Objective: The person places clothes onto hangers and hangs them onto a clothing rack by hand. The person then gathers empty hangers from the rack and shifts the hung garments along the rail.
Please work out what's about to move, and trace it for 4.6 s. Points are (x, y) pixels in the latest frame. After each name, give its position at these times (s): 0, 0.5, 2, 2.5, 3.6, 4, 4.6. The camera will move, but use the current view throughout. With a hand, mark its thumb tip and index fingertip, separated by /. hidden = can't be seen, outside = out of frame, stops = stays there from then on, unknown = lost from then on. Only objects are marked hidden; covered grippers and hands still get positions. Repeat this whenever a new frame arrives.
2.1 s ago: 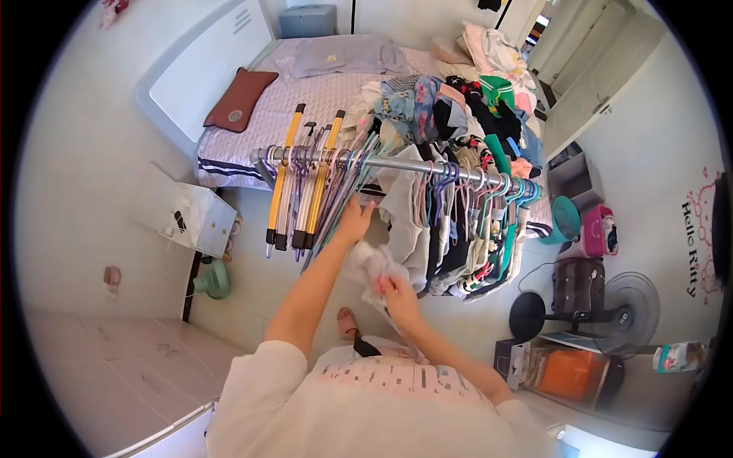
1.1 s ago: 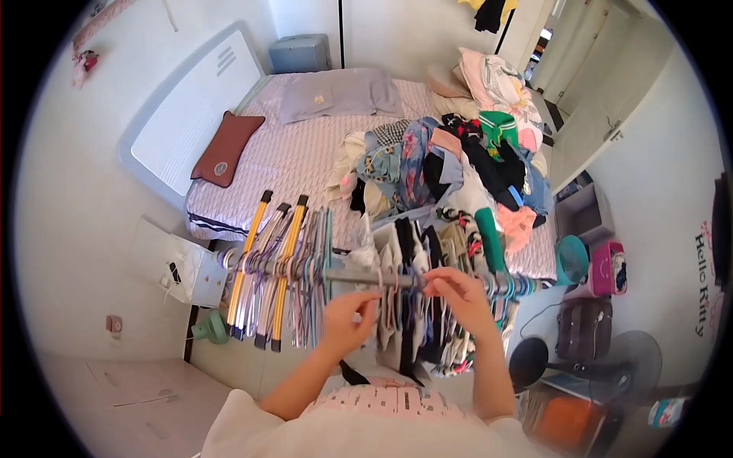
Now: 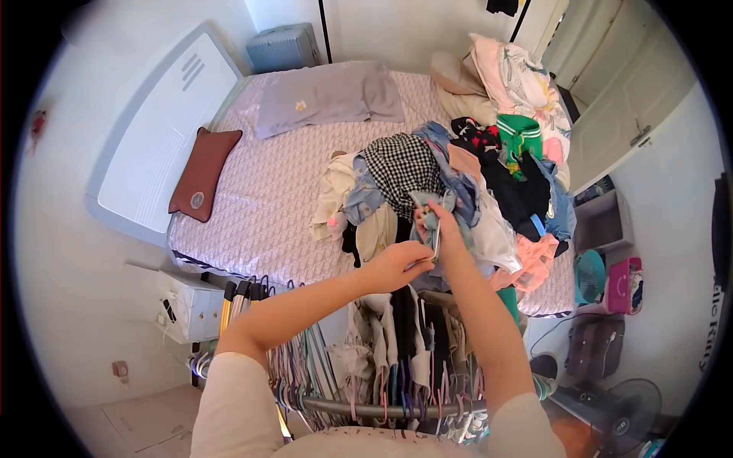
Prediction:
blue-gray cartoon print garment: (428, 223) (529, 292) outside outside outside outside outside
left hand: (426, 265)/(425, 259) (456, 254)/(422, 185) outside outside outside unknown
right hand: (432, 196)/(421, 204) (588, 408)/(600, 346) outside outside outside outside outside

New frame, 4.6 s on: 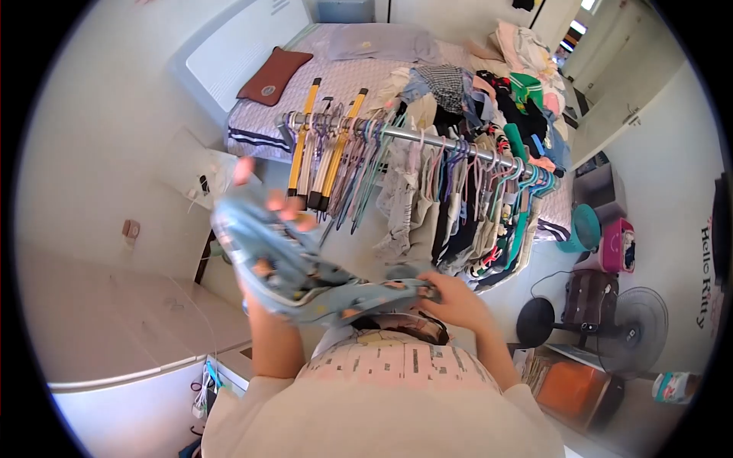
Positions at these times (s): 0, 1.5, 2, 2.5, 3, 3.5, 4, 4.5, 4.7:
blue-gray cartoon print garment: (309, 281) (401, 292) (398, 272) (350, 293) (343, 315) (380, 288) (395, 271) (341, 291) (329, 300)
left hand: (239, 208)/(240, 162) (427, 293)/(435, 276) (366, 400)/(377, 376) (383, 434)/(388, 396) (295, 398)/(315, 338) (360, 340)/(365, 325) (437, 313)/(433, 286) (309, 309)/(349, 277) (255, 332)/(277, 292)
right hand: (420, 308)/(416, 287) (409, 268)/(389, 223) (446, 219)/(455, 201) (360, 315)/(355, 300) (391, 323)/(361, 314) (445, 320)/(437, 315) (399, 247)/(393, 202) (395, 272)/(381, 271) (390, 247)/(377, 237)

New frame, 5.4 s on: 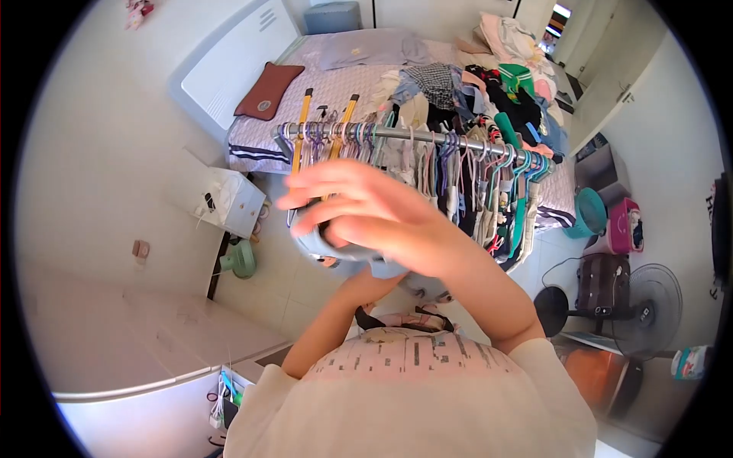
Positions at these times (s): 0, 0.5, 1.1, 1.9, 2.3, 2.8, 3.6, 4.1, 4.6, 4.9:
blue-gray cartoon print garment: (361, 252) (376, 249) (374, 285) (375, 282) (369, 279) (347, 289) (336, 280) (371, 275) (379, 233) (378, 233)
mint green hanger: hidden hidden hidden (360, 175) (360, 175) (360, 175) (368, 163) (449, 231) (472, 279) (458, 262)
left hand: (412, 280)/(408, 245) (305, 231)/(334, 208) (344, 272)/(333, 255) (301, 268)/(301, 258) (296, 288)/(292, 274) (291, 292)/(285, 274) (316, 290)/(314, 273) (357, 266)/(352, 252) (368, 224)/(364, 212) (372, 224)/(368, 208)
right hand: (330, 226)/(300, 180) (413, 290)/(414, 257) (397, 268)/(401, 261) (462, 265)/(448, 245) (473, 264)/(438, 248) (410, 280)/(399, 269) (371, 202)/(371, 204) (520, 292)/(507, 290) (550, 322)/(537, 318) (532, 309)/(520, 304)

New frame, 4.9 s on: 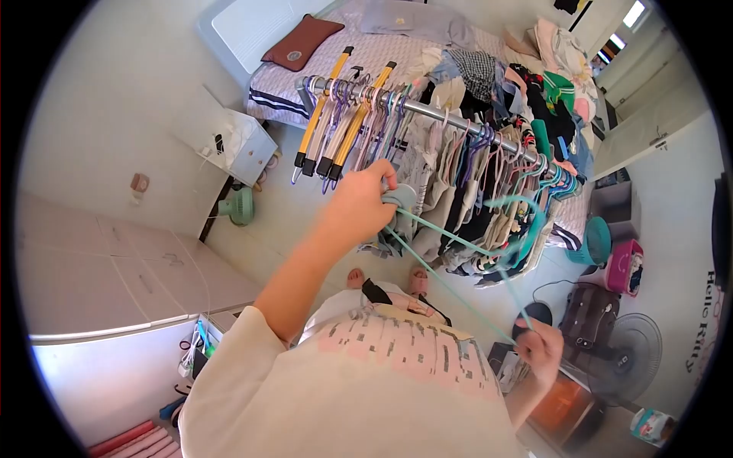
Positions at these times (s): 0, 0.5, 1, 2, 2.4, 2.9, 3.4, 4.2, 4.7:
blue-gray cartoon print garment: (392, 215) (374, 226) (369, 235) (388, 240) (429, 281) (398, 227) (401, 205) (409, 191) (403, 185)
mint green hanger: (472, 269) (453, 247) (438, 278) (350, 247) (443, 291) (398, 229) (422, 137) (424, 138) (424, 129)
bunch of empty pastel hangers: (379, 132) (379, 132) (379, 132) (379, 132) (379, 132) (378, 129) (363, 126) (375, 127) (375, 127)
left hand: (387, 204)/(387, 186) (406, 215)/(401, 191) (397, 246)/(402, 211) (337, 239)/(329, 201) (377, 251)/(376, 233) (408, 155)/(416, 144) (373, 144)/(369, 139) (421, 153)/(415, 123) (453, 70)/(453, 70)
right hand: (529, 333)/(518, 324) (491, 308)/(480, 303) (393, 257)/(395, 229) (425, 281)/(425, 250) (467, 321)/(471, 306) (401, 248)/(396, 252) (418, 135)/(409, 135) (422, 157)/(436, 145) (540, 94)/(539, 86)

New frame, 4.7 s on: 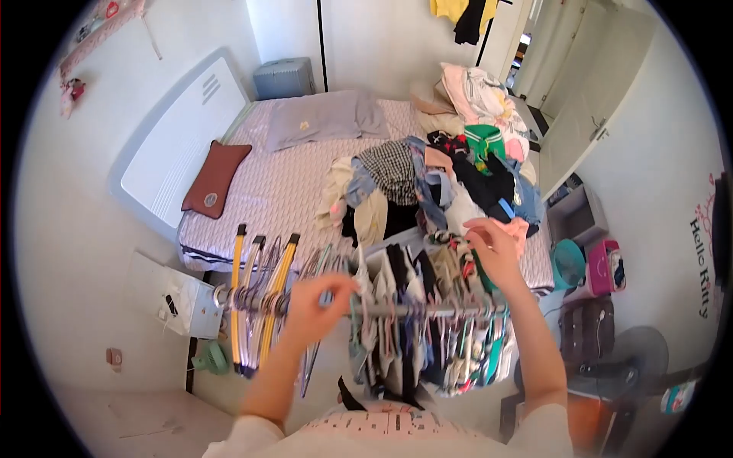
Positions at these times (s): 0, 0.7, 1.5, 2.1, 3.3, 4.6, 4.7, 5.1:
black and white checkered garment: (389, 169) (389, 165) (340, 410) (324, 446) (299, 434) (290, 437) (290, 436) (297, 436)
pink hanger: hidden hidden hidden hidden hidden (305, 313) (301, 318) (306, 354)
bunch of empty pastel hangers: (318, 269) (318, 269) (318, 269) (318, 269) (320, 287) (321, 317) stops
left hand: (352, 291)/(352, 288) (391, 196)/(391, 187) outside/(247, 445) (285, 433)/(294, 421) (299, 447)/(300, 437) (297, 452)/(296, 442) (296, 453)/(297, 442) (301, 449)/(299, 439)
right hand: (470, 236)/(466, 223) (414, 202)/(415, 206) (418, 443)/(478, 348) (357, 435)/(354, 426) (296, 352)/(287, 345) (304, 337)/(306, 334) (301, 340)/(303, 339) (311, 383)/(310, 381)

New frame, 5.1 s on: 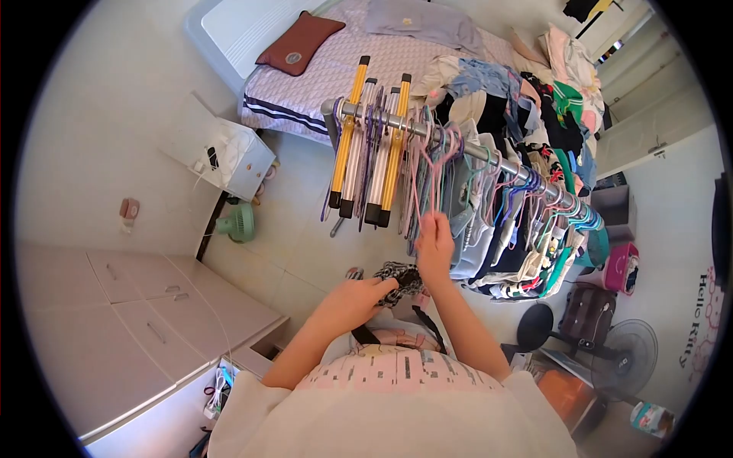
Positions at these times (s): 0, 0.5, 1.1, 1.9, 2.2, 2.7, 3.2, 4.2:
black and white checkered garment: (396, 282) (430, 282) (462, 321) (471, 322) (475, 340) (455, 321) (437, 244) (440, 169)
pink hanger: (435, 183) (511, 322) (502, 323) (485, 320) (497, 335) (478, 330) (467, 222) (468, 165)
bunch of empty pastel hangers: (421, 172) (421, 172) (421, 172) (421, 172) (421, 172) (421, 172) (399, 163) (392, 152)
left hand: (383, 306)/(389, 289) (410, 317)/(433, 306) (473, 325)/(490, 301) (451, 313)/(480, 302) (472, 335)/(493, 326) (462, 221)/(461, 203) (415, 213)/(397, 203) (478, 198)/(484, 189)
right hand: (428, 218)/(422, 219) (546, 345)/(531, 343) (560, 339)/(522, 341) (501, 351)/(517, 343) (500, 354)/(508, 341) (480, 348)/(477, 342) (463, 243)/(458, 239) (503, 214)/(505, 206)

